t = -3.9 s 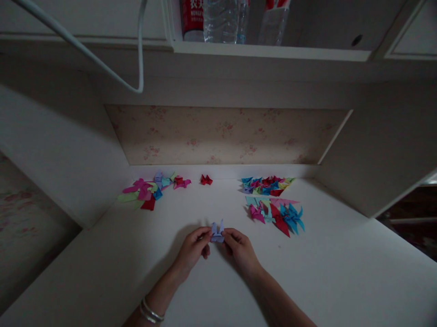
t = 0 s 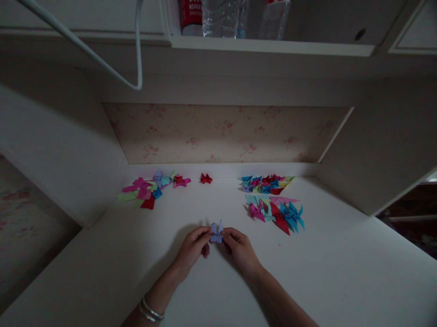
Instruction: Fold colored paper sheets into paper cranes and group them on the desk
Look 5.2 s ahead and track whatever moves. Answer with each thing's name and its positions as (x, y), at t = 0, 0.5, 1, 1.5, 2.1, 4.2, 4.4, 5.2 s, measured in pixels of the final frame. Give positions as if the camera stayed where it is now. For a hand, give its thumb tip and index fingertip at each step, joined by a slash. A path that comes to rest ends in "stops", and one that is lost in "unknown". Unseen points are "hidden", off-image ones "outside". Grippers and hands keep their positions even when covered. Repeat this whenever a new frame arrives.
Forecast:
lavender paper crane: (216, 234) (216, 234) (230, 229) (326, 216) (315, 220) (310, 218) stops
left hand: (213, 232)/(214, 234) (212, 230)/(213, 234) (210, 228)/(213, 230) (213, 232)/(215, 235) (213, 233)/(215, 236) (210, 230)/(213, 231) (211, 231)/(214, 234) (204, 220)/(207, 221)
right hand: (222, 232)/(219, 237) (222, 232)/(218, 237) (235, 228)/(233, 232) (330, 220)/(327, 221) (320, 222)/(319, 221) (210, 230)/(204, 231) stops

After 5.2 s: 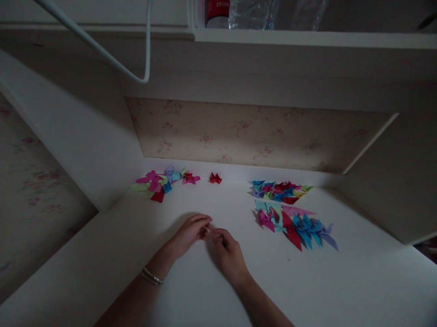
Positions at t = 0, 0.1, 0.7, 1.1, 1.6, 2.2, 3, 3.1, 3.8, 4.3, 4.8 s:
red paper crane: (212, 179) (212, 179) (214, 178) (216, 180) (212, 184) (224, 237) (219, 229) (218, 229) (217, 224) stops
left hand: (210, 220)/(212, 222) (210, 210)/(212, 212) (214, 182)/(214, 180) (220, 182)/(217, 181) (213, 183)/(214, 185) (220, 240)/(221, 243) (215, 229)/(216, 232) (215, 229)/(216, 233) (211, 224)/(212, 228) stops
right hand: (213, 234)/(210, 235) (213, 235)/(208, 238) (213, 236)/(206, 237) (213, 237)/(206, 238) (213, 232)/(209, 234) (231, 222)/(219, 225) (227, 223)/(223, 223) stops

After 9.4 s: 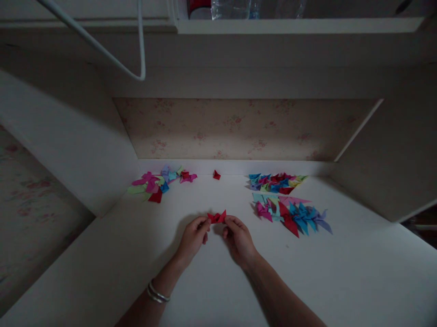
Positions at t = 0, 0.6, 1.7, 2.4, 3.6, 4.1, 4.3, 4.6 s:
red paper crane: (217, 218) (217, 218) (219, 223) (227, 231) (299, 187) (299, 191) stops
left hand: (211, 220)/(212, 224) (211, 220)/(212, 224) (214, 224)/(213, 215) (215, 221)/(213, 227) (296, 183)/(299, 185) (296, 186)/(299, 186) (296, 185)/(299, 185) (297, 182)/(296, 183)
right hand: (226, 218)/(223, 219) (226, 218)/(223, 219) (228, 221)/(224, 224) (237, 224)/(232, 229) (240, 222)/(236, 230) unknown

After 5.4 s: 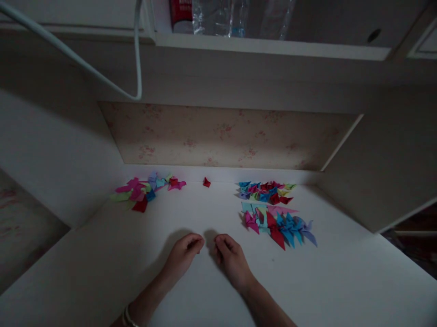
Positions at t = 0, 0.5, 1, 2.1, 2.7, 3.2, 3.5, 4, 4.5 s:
red paper crane: (206, 183) (206, 183) (207, 183) (209, 226) stops
left hand: (203, 239)/(204, 245) (202, 239)/(204, 245) (202, 241)/(206, 244) (192, 227)/(198, 228) (199, 233)/(201, 234) stops
right hand: (217, 237)/(214, 245) (210, 226)/(207, 230) (204, 192)/(204, 189) (210, 230)/(213, 226) (213, 230)/(215, 226) (214, 230)/(217, 226) (213, 230)/(212, 229) (214, 230)/(210, 234) (215, 229)/(211, 233)

